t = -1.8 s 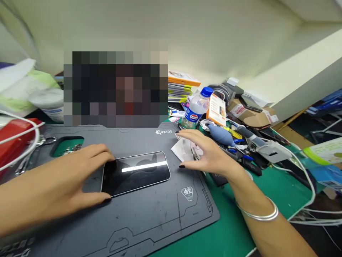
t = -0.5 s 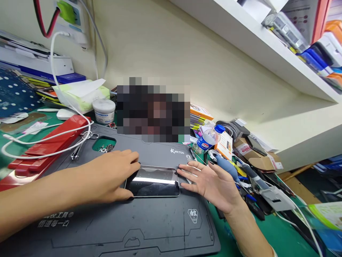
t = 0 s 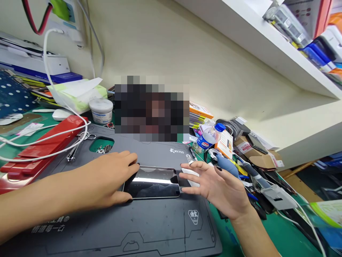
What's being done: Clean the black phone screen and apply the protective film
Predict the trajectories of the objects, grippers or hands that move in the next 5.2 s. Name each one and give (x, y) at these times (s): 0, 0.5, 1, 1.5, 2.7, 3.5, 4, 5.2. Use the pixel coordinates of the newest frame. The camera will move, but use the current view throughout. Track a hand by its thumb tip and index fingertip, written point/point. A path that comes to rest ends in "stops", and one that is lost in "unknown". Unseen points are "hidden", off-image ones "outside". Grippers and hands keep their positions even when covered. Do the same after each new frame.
clear screen protector: (152, 183) (152, 184) (151, 184) (151, 184) (151, 184) (156, 185) (156, 184) (165, 183)
white cleaning wipe: (190, 175) (190, 175) (190, 175) (191, 174) (201, 172) stops
left hand: (123, 193)/(133, 177) (125, 193)/(132, 179) (126, 193)/(131, 179) (125, 193)/(132, 177) (132, 199)/(147, 171) (149, 207)/(159, 173) (146, 211)/(160, 177) (145, 241)/(164, 199)
right hand: (214, 167)/(193, 166) (214, 166)/(194, 166) (210, 164)/(192, 168) (197, 177)/(194, 175) (179, 198)/(178, 182) (164, 204)/(164, 173) (174, 202)/(173, 180) (174, 214)/(175, 197)

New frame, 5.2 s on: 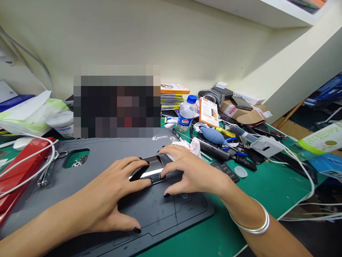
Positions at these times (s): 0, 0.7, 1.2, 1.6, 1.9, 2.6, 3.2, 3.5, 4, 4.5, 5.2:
clear screen protector: (150, 170) (148, 170) (148, 170) (144, 173) (136, 174) stops
white cleaning wipe: (178, 145) (178, 145) (178, 145) (178, 145) (176, 152) (169, 152) (170, 153) (167, 149) stops
left hand: (138, 226)/(151, 184) (138, 221)/(152, 183) (136, 218)/(148, 183) (132, 213)/(139, 189) (125, 188)/(103, 187) (122, 187)/(127, 169) (121, 189)/(126, 170) (121, 190)/(126, 169) (123, 191)/(125, 168) (125, 188)/(127, 166) (125, 188)/(127, 167)
right hand: (163, 194)/(161, 179) (160, 199)/(156, 182) (161, 197)/(159, 182) (165, 191)/(167, 181) (171, 158)/(172, 157) (170, 150)/(168, 151) (170, 160)/(166, 152) (167, 165)/(159, 154) (164, 162)/(158, 153) (166, 152)/(164, 151) (166, 152)/(162, 154)

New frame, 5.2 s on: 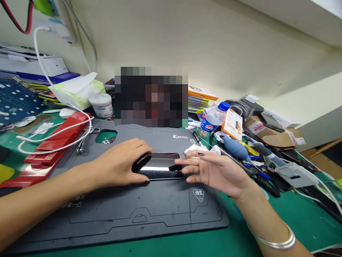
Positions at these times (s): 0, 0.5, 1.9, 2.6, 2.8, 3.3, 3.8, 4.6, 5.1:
clear screen protector: (158, 166) (157, 166) (157, 165) (159, 163) (160, 160) (141, 134) stops
white cleaning wipe: (193, 151) (193, 151) (193, 151) (194, 154) (194, 154) (194, 155) (199, 153) (185, 158) (182, 159)
small yellow squeeze bottle: (5, 173) (5, 173) (5, 173) (5, 173) (5, 173) (5, 173) (5, 173) outside (92, 143)
left hand: (143, 177)/(148, 158) (144, 177)/(148, 158) (143, 176)/(147, 159) (142, 175)/(148, 156) (143, 172)/(146, 153) (130, 141)/(128, 128) (136, 128)/(135, 117) outside (80, 152)/(88, 138)
right hand: (195, 154)/(188, 155) (196, 148)/(190, 147) (197, 147)/(193, 147) (203, 144)/(195, 144) (205, 142)/(198, 144) (198, 153)/(196, 148) (211, 142)/(210, 143) (191, 157)/(192, 162) (191, 161)/(182, 159)

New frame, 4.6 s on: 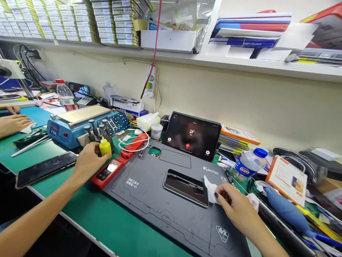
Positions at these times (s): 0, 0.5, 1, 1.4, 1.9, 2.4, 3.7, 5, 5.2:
white cleaning wipe: (211, 190) (208, 192) (210, 193) (211, 193) (212, 193) (216, 192) (191, 188) (188, 184) (171, 174)
small yellow squeeze bottle: (105, 148) (147, 154) (182, 163) (185, 166) (148, 140) (112, 148) hidden hidden hidden
left hand: (109, 149)/(101, 149) (144, 157)/(151, 150) (184, 157)/(186, 165) (183, 158)/(189, 165) (150, 147)/(149, 140) (111, 154)/(107, 146) unknown
right hand: (218, 193)/(219, 198) (219, 199)/(209, 193) (222, 199)/(216, 199) (220, 197)/(216, 200) (222, 195)/(219, 199) (224, 195)/(221, 197) (185, 206)/(188, 191) (183, 205)/(184, 189) (163, 203)/(168, 179)

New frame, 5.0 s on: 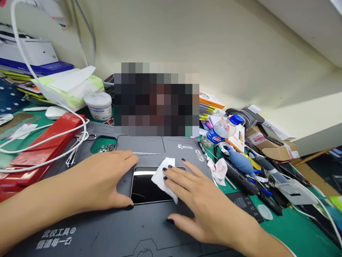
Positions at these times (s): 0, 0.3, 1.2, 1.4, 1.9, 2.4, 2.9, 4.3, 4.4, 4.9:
white cleaning wipe: (165, 178) (139, 171) (155, 169) (140, 177) (132, 177) (163, 171) (158, 192) (144, 176) (136, 194) (132, 187)
left hand: (124, 197)/(130, 174) (121, 195)/(130, 174) (123, 204)/(130, 173) (122, 203)/(129, 174) (123, 199)/(128, 175) (123, 204)/(127, 174) (118, 201)/(124, 179) (124, 211)/(130, 178) (123, 210)/(128, 180) (116, 208)/(126, 181)
right hand: (164, 217)/(161, 186) (134, 232)/(137, 182) (137, 230)/(151, 177) (133, 232)/(139, 189) (122, 251)/(133, 194) (133, 238)/(155, 177) (151, 220)/(143, 200) (140, 206)/(135, 186) (139, 205)/(133, 189) (131, 213)/(128, 194)

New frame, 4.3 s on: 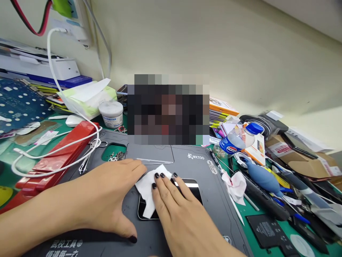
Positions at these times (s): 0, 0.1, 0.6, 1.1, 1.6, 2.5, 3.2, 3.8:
white cleaning wipe: (152, 187) (144, 207) (140, 199) (162, 189) (173, 190) (173, 206) (163, 197) (154, 179)
left hand: (131, 226)/(138, 189) (129, 225)/(136, 191) (123, 221)/(134, 191) (121, 215)/(139, 183) (125, 218)/(139, 188) (129, 219)/(139, 186) stops
right hand: (147, 223)/(143, 198) (147, 222)/(140, 201) (138, 230)/(135, 207) (156, 226)/(151, 204) (156, 217)/(153, 196) outside/(169, 209) outside/(157, 199) outside/(145, 196)

